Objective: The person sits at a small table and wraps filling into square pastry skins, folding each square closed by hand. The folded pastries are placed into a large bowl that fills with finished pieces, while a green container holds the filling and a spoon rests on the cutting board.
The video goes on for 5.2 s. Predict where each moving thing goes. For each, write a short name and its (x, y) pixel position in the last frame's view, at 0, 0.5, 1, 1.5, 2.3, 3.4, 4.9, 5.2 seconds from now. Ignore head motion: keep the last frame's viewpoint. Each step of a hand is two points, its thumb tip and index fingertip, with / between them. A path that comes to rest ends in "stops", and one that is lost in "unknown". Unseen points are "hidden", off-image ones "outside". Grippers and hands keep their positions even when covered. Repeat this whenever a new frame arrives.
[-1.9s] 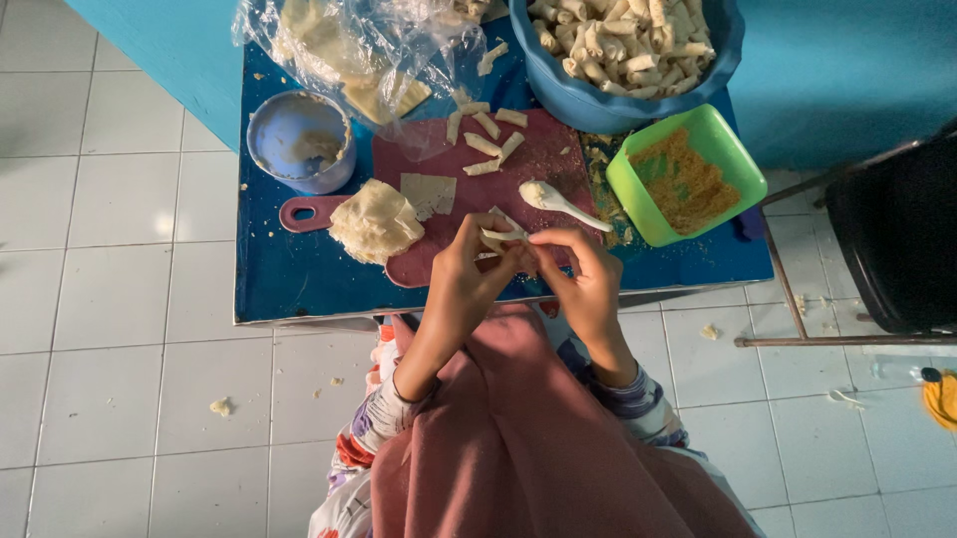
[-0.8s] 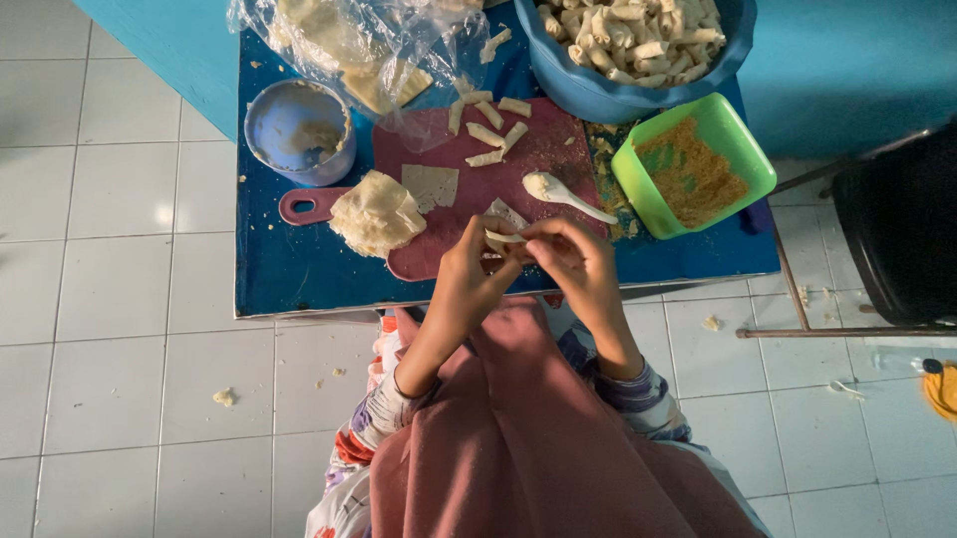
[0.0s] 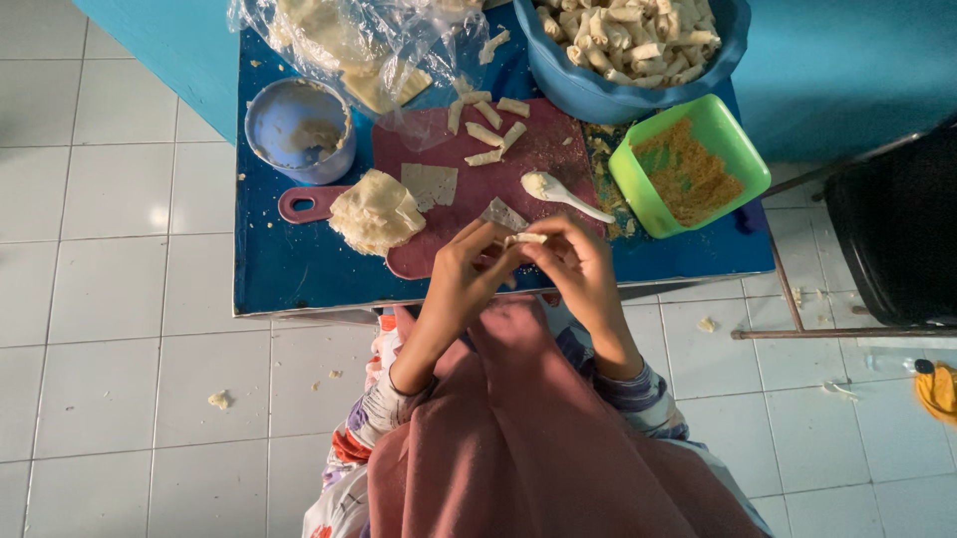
torn pastry skin scrap: (525, 239) (517, 241) (526, 250) (547, 235) hidden (507, 63) stops
square pastry skin: (501, 215) (501, 215) (501, 215) (501, 215) (501, 215) (498, 221) (507, 234) (507, 234)
left hand: (517, 251)/(514, 244) (527, 251)/(516, 238) (523, 265)/(530, 261) (528, 251)/(527, 249) (516, 107)/(514, 18) (497, 232)/(488, 229) (476, 235)/(465, 226) (485, 237)/(472, 229)
right hand: (535, 246)/(535, 240) (536, 238)/(533, 229) (549, 240)/(545, 232) (545, 244)/(543, 233) (531, 229)/(526, 216) (513, 234)/(510, 219) (675, 196)/(660, 185) (674, 189)/(673, 183)

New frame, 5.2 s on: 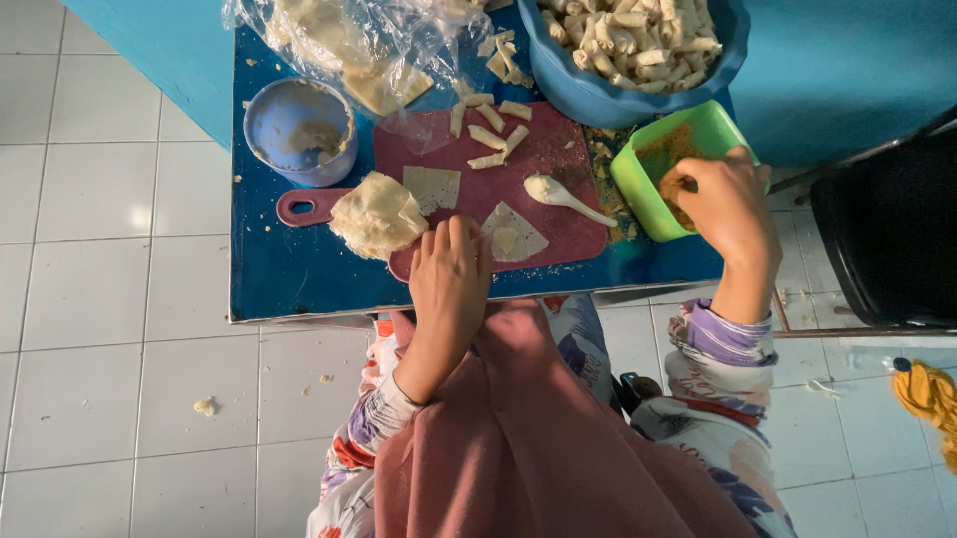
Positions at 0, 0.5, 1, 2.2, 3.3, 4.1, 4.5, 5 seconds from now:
square pastry skin: (508, 236) (508, 236) (495, 235) (505, 235) (502, 226) (502, 222) (499, 216) (501, 213)
left hand: (484, 240)/(471, 232) (487, 247)/(472, 223) (498, 259)/(472, 220) (502, 249)/(501, 234) (493, 237)/(486, 233) (491, 241)/(491, 227) (493, 236)/(489, 224) (491, 230)/(490, 221)
right hand: (669, 192)/(668, 187) (567, 217)/(573, 210) (508, 250)/(498, 235) (519, 244)/(526, 222) (501, 253)/(506, 234) (515, 251)/(504, 231) (510, 238)/(512, 226) (511, 236)/(509, 217)

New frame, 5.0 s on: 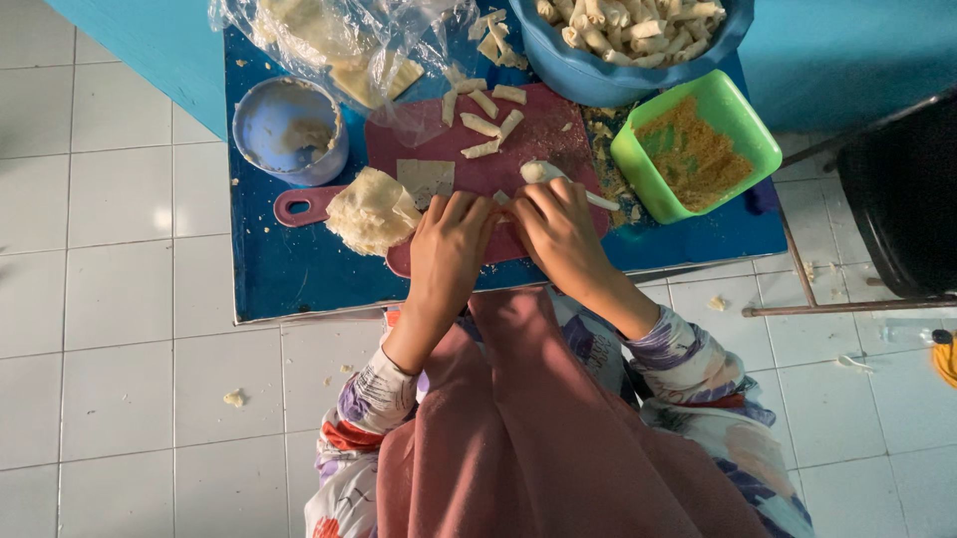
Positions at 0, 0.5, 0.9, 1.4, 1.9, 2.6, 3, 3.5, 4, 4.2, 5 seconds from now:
square pastry skin: (502, 200) (503, 200) (500, 204) (504, 200) (499, 196) (503, 193) (505, 197) (516, 190) (503, 208) (504, 161) (482, 74)
square pastry skin: (426, 179) (426, 179) (426, 179) (426, 179) (426, 179) (426, 179) (426, 179) (426, 179) (426, 179) (426, 179) (520, 185)
left hand: (493, 217)/(492, 209) (493, 210)/(491, 203) (492, 216)/(493, 188) (490, 213)/(492, 197) (486, 209)/(492, 182) (487, 208)/(491, 188) (455, 202)/(451, 162) (497, 228)/(499, 203) (492, 221)/(489, 196) (418, 203)/(403, 172) (507, 193)/(489, 173)
right hand: (515, 222)/(512, 204) (511, 226)/(508, 210) (509, 221)/(500, 202) (522, 213)/(515, 199) (512, 208)/(501, 186) (509, 201)/(501, 187) (526, 203)/(516, 193) (527, 203)/(516, 187) (516, 216)/(513, 204) (526, 169)/(531, 161) (558, 201)/(560, 176)

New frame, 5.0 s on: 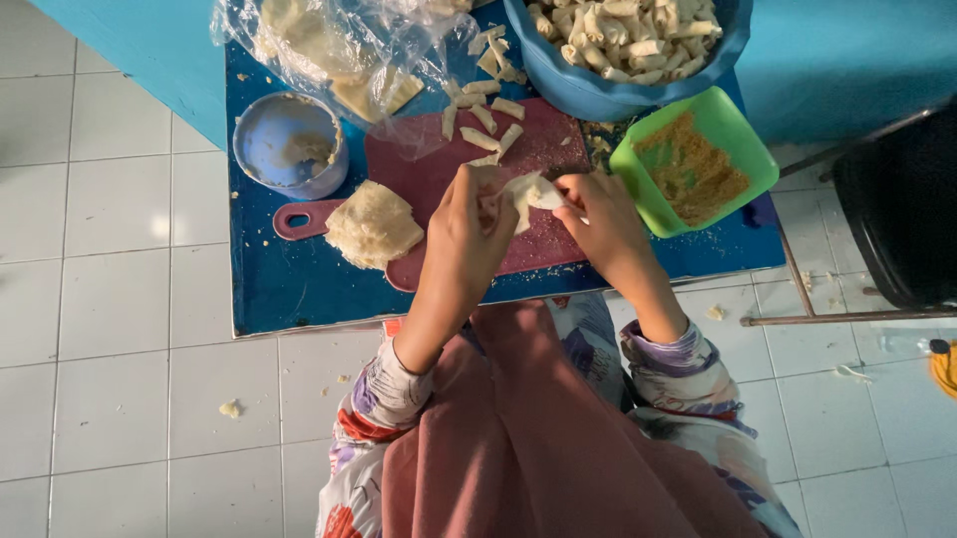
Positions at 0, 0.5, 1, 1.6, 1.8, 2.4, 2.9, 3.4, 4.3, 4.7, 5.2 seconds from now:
square pastry skin: (519, 199) (504, 237) (501, 237) (506, 231) (502, 234) (507, 228) (507, 228) (509, 229) (504, 232) stops
white soup spoon: (552, 196) (520, 207) (515, 204) (526, 190) (513, 209) (537, 175) stops
left hand: (507, 205)/(488, 186) (477, 240)/(461, 249) (479, 234)/(456, 245) (482, 233)/(458, 243) (483, 233)/(460, 244) (480, 241)/(468, 249) (482, 239)/(470, 240) (486, 243)/(476, 240) (472, 245)/(465, 242) (482, 251)/(466, 236) (481, 243)/(468, 235)
right hand: (556, 213)/(558, 188) (549, 226)/(506, 208) (522, 227)/(502, 205) (551, 222)/(519, 197) (531, 235)/(501, 216) (565, 216)/(554, 201) (685, 187)/(714, 207) (688, 203)/(677, 203) (535, 220)/(544, 221) (502, 249)/(496, 234) (508, 244)/(507, 235)

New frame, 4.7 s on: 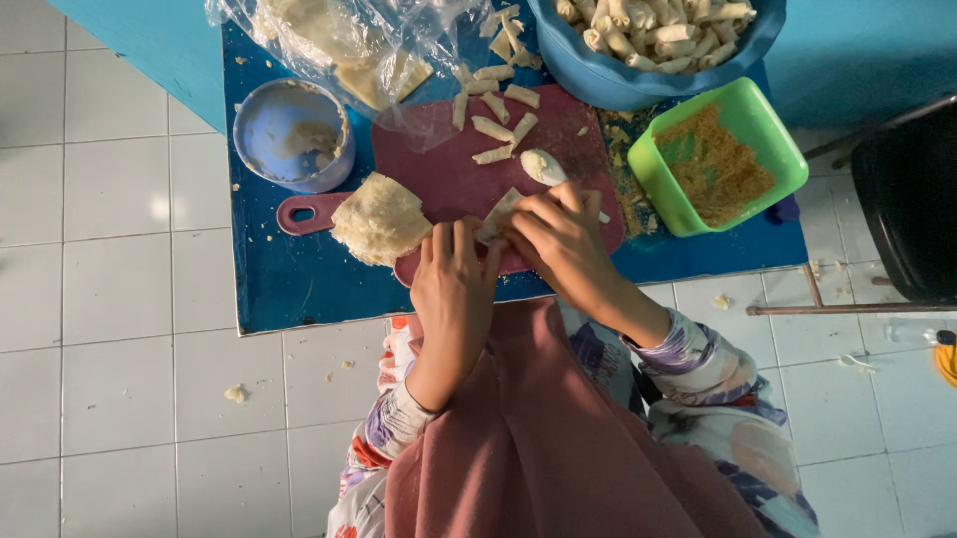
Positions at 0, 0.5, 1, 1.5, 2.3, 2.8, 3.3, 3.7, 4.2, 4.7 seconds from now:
left hand: (491, 243)/(475, 228) (490, 235)/(476, 227) (492, 230)/(489, 219) (493, 242)/(503, 220) (505, 236)/(497, 209) (503, 248)/(506, 232) (502, 230)/(495, 223) (507, 234)/(498, 221) (500, 219)/(497, 208) (492, 235)/(493, 226)
right hand: (511, 241)/(505, 226) (517, 235)/(516, 226) (547, 221)/(554, 211) (541, 226)/(545, 217) (522, 235)/(525, 217) (530, 253)/(517, 233) (513, 242)/(517, 223) (519, 223)/(525, 215) (523, 219)/(525, 205) (520, 232)/(511, 216)

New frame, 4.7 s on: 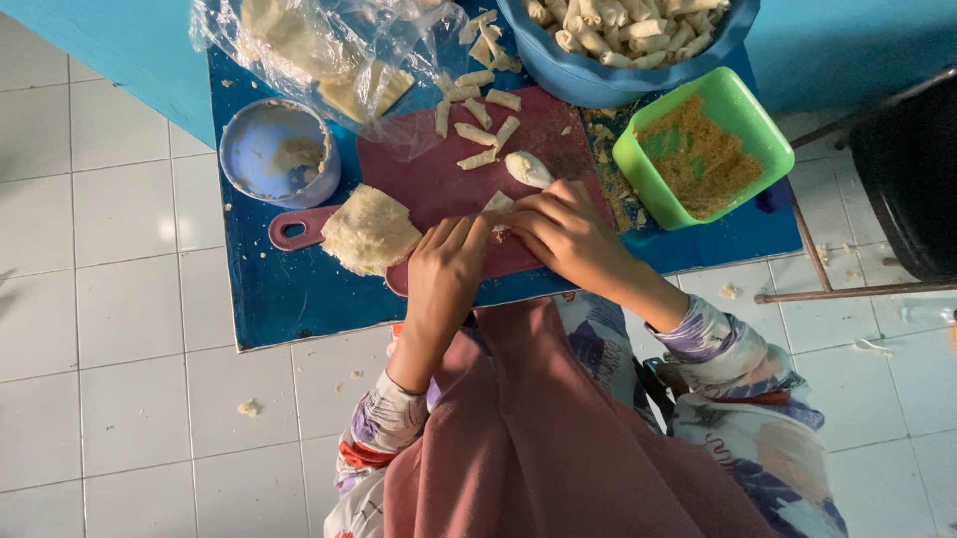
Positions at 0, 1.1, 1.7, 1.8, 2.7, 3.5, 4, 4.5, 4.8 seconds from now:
square pastry skin: (498, 212) (500, 217) (499, 223) (500, 219) (489, 207) (508, 97) stops
left hand: (485, 238)/(485, 229) (494, 223)/(488, 205) (487, 234)/(491, 213) (487, 236)/(492, 219) (456, 245)/(456, 199) (399, 214)/(389, 206) (393, 224)/(387, 226) (395, 226)/(390, 222) (397, 235)/(393, 226)
right hand: (514, 234)/(503, 218) (513, 227)/(512, 213) (520, 235)/(505, 209) (522, 232)/(512, 214) (506, 222)/(494, 194) (481, 162)/(478, 145) (440, 236)/(428, 218) (444, 247)/(419, 229) (444, 250)/(418, 231)

